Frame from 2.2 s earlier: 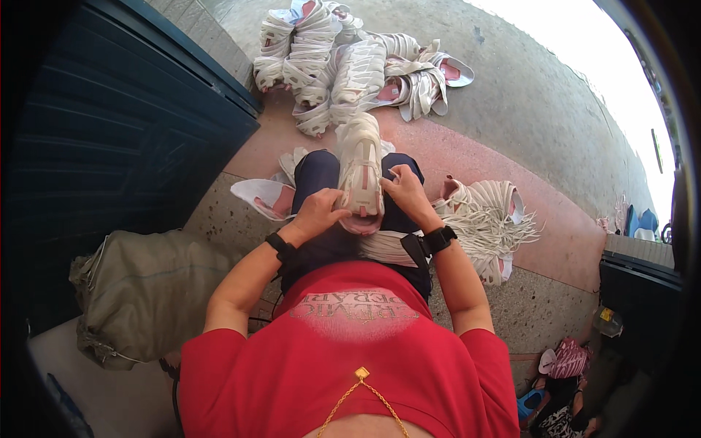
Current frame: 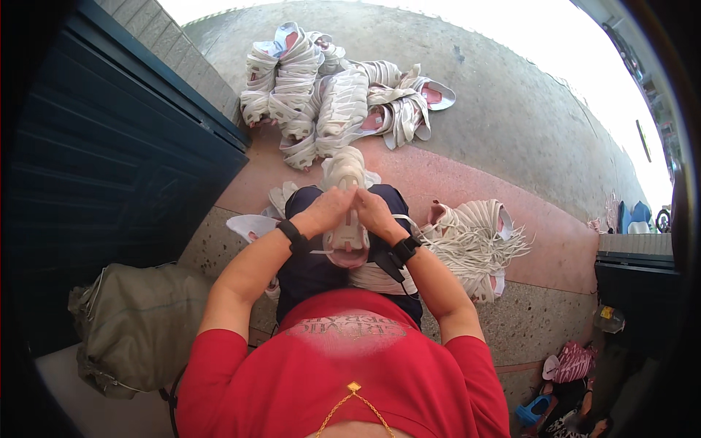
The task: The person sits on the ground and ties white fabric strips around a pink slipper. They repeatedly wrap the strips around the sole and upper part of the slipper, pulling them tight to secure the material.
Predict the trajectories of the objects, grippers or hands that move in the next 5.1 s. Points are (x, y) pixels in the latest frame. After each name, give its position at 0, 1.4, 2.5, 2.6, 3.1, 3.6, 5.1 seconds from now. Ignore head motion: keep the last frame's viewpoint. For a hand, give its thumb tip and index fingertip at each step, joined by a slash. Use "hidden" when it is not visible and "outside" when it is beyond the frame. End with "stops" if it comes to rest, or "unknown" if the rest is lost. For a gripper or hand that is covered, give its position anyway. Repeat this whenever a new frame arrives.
white flat shoelace: (348, 188) (365, 201) (362, 196) (364, 196) (367, 193) (333, 210) (346, 199)
left hand: (341, 207)/(349, 186) (346, 196)/(346, 202) (346, 190)/(348, 183) (348, 196)/(349, 192) (359, 209)/(357, 205) (317, 208)/(321, 207) (336, 209)/(339, 205)
right hand: (353, 200)/(355, 195) (386, 210)/(386, 210) (363, 208)/(366, 201) (360, 215)/(365, 208) (365, 211)/(364, 208) (336, 217)/(340, 211) (343, 210)/(349, 210)

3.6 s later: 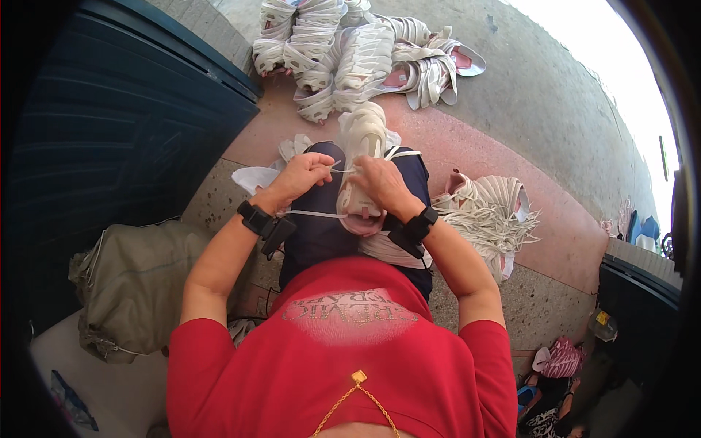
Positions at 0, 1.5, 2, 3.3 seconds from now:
white flat shoelace: (348, 171) (363, 159) (374, 168) (363, 163)
left hand: (330, 167)/(335, 166) (351, 169)/(355, 164) (359, 178)/(364, 168) (355, 152)/(357, 145)
right hand: (351, 179)/(356, 172) (359, 170)/(365, 171) (373, 184)/(380, 193) (382, 168)/(374, 162)

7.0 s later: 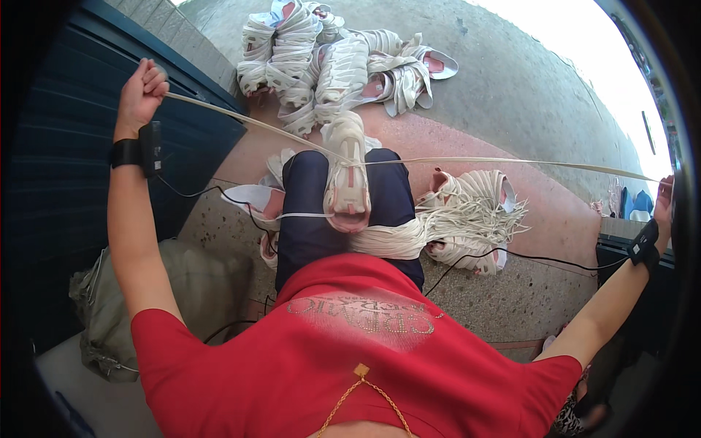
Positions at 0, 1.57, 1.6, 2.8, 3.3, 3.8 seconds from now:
white flat shoelace: (350, 162) (341, 165) (341, 165) (355, 168) (368, 164) (448, 159)
left hand: (145, 72)/(149, 79) (321, 166)/(318, 168) (322, 166)/(318, 167) (345, 171)/(339, 165) (360, 155)/(355, 142) (338, 160)/(340, 155)
right hand: (673, 194)/(670, 187) (361, 170)/(361, 170) (361, 170)/(362, 169) (361, 178)/(358, 175) (394, 145)/(392, 144) (610, 116)/(604, 131)

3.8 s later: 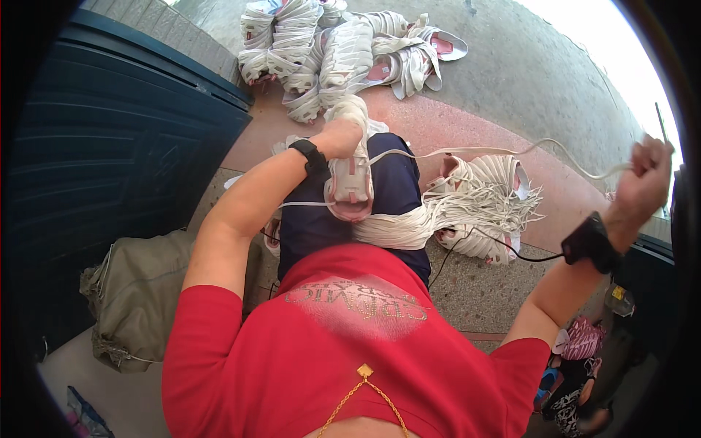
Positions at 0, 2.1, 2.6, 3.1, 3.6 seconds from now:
white flat shoelace: (460, 150) (453, 150) (339, 154) (351, 157) (350, 155)
left hand: (348, 146)/(351, 141) (365, 149)/(363, 144) (107, 114)/(113, 114) (316, 145)/(323, 151) (327, 163)/(329, 161)

